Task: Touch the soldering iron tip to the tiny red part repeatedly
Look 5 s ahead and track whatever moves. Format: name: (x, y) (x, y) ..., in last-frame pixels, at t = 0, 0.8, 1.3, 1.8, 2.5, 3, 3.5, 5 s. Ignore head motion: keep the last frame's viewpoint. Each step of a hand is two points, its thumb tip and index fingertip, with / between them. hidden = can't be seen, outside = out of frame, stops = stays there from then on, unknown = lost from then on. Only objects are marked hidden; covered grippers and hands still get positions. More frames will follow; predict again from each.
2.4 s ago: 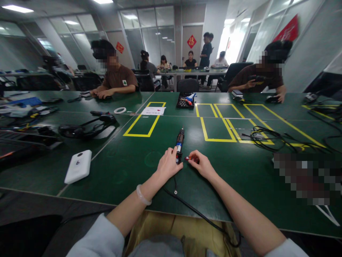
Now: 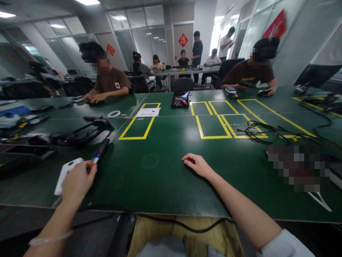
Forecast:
black and blue corded soldering iron: (99, 153) (97, 156) (97, 156) (97, 156) (97, 156) (97, 156) (99, 157) (181, 143)
tiny red part: (90, 166) (185, 157) (185, 158) (185, 156) (186, 155) (183, 157) stops
left hand: (97, 165)/(93, 165) (184, 152)/(185, 155) (185, 155)/(185, 157) (185, 158)/(185, 155) (184, 158)/(183, 151) (113, 164)/(105, 153) (105, 173)/(99, 167) (186, 160)/(179, 147)
right hand: (185, 162)/(182, 161) (185, 159)/(185, 157) (186, 158)/(186, 154) (186, 157)/(187, 156) (187, 158)/(187, 155) (185, 159)/(186, 156) stops

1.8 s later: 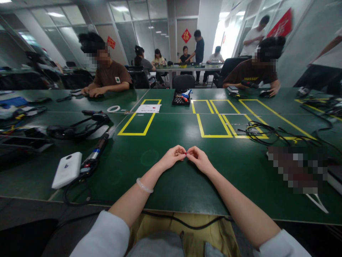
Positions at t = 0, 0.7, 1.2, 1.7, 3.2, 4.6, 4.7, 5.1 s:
black and blue corded soldering iron: (96, 151) (96, 151) (96, 151) (99, 152) (183, 141) (104, 144) stops
tiny red part: (186, 154) (187, 153) (184, 155) (184, 155) (184, 155) (101, 156) (109, 155) (145, 152)
left hand: (186, 156)/(185, 153) (185, 156)/(184, 148) (113, 159)/(105, 148) (104, 168)/(98, 162) (186, 158)/(180, 144) (104, 156)/(98, 149) (105, 157)/(98, 152) (146, 146)/(147, 146)

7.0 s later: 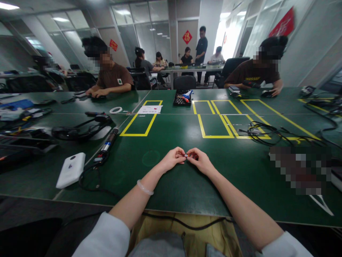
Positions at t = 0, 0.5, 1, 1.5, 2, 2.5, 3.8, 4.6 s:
black and blue corded soldering iron: (107, 144) (107, 144) (108, 145) (149, 143) (185, 144) (187, 143) (109, 145) (106, 146)
tiny red part: (186, 156) (186, 155) (185, 156) (185, 156) (188, 158) (187, 157) hidden (160, 153)
left hand: (188, 159)/(184, 155) (145, 154)/(145, 145) (108, 159)/(103, 152) (153, 159)/(149, 150) (187, 163)/(184, 151) (188, 163)/(185, 150) (110, 157)/(104, 148) (162, 147)/(164, 148)

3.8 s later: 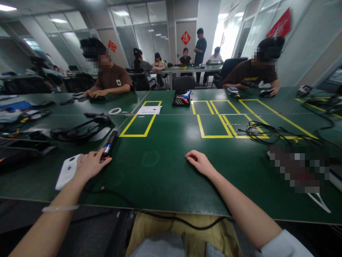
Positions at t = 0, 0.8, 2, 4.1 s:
tiny red part: hidden (159, 153) (185, 155) (185, 155)
left hand: (109, 158)/(103, 149) (161, 147)/(163, 148) (187, 156)/(185, 155) (107, 162)/(102, 154)

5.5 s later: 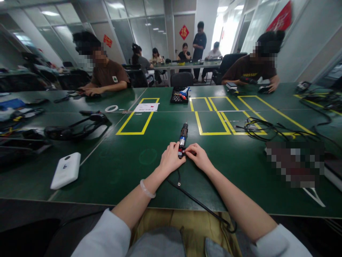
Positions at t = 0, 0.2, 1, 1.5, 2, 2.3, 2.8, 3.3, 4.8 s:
black and blue corded soldering iron: (182, 140) (182, 139) (134, 140) (100, 144) (99, 144) (99, 144) (99, 144) (99, 144) (101, 141)
tiny red part: (184, 152) (183, 152) (132, 153) (147, 152) (163, 151) (174, 150) (180, 153) stops
left hand: (184, 157)/(181, 144) (187, 154)/(181, 142) (136, 152)/(129, 144) (103, 153)/(95, 147) (126, 143)/(125, 144) (176, 148)/(179, 145) (180, 151)/(180, 154) (182, 156)/(181, 153) (111, 154)/(100, 147)

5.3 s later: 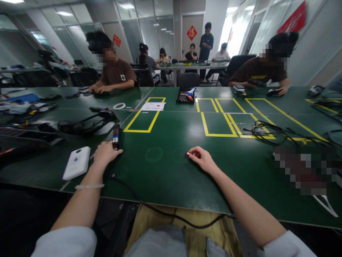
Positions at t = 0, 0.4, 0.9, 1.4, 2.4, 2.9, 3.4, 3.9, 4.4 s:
black and blue corded soldering iron: (116, 137) (152, 137) (190, 140) (191, 140) (158, 137) (127, 135) stops
tiny red part: (188, 153) (187, 154) (191, 152) (189, 154) (153, 149) (162, 150) (172, 152) (183, 153) (189, 153)
left hand: (123, 149)/(115, 145) (156, 150)/(151, 142) (189, 157)/(186, 144) (189, 157)/(187, 143) (157, 150)/(153, 139) (128, 144)/(123, 136) (126, 144)/(121, 142) (185, 150)/(188, 145) (188, 152)/(188, 153)

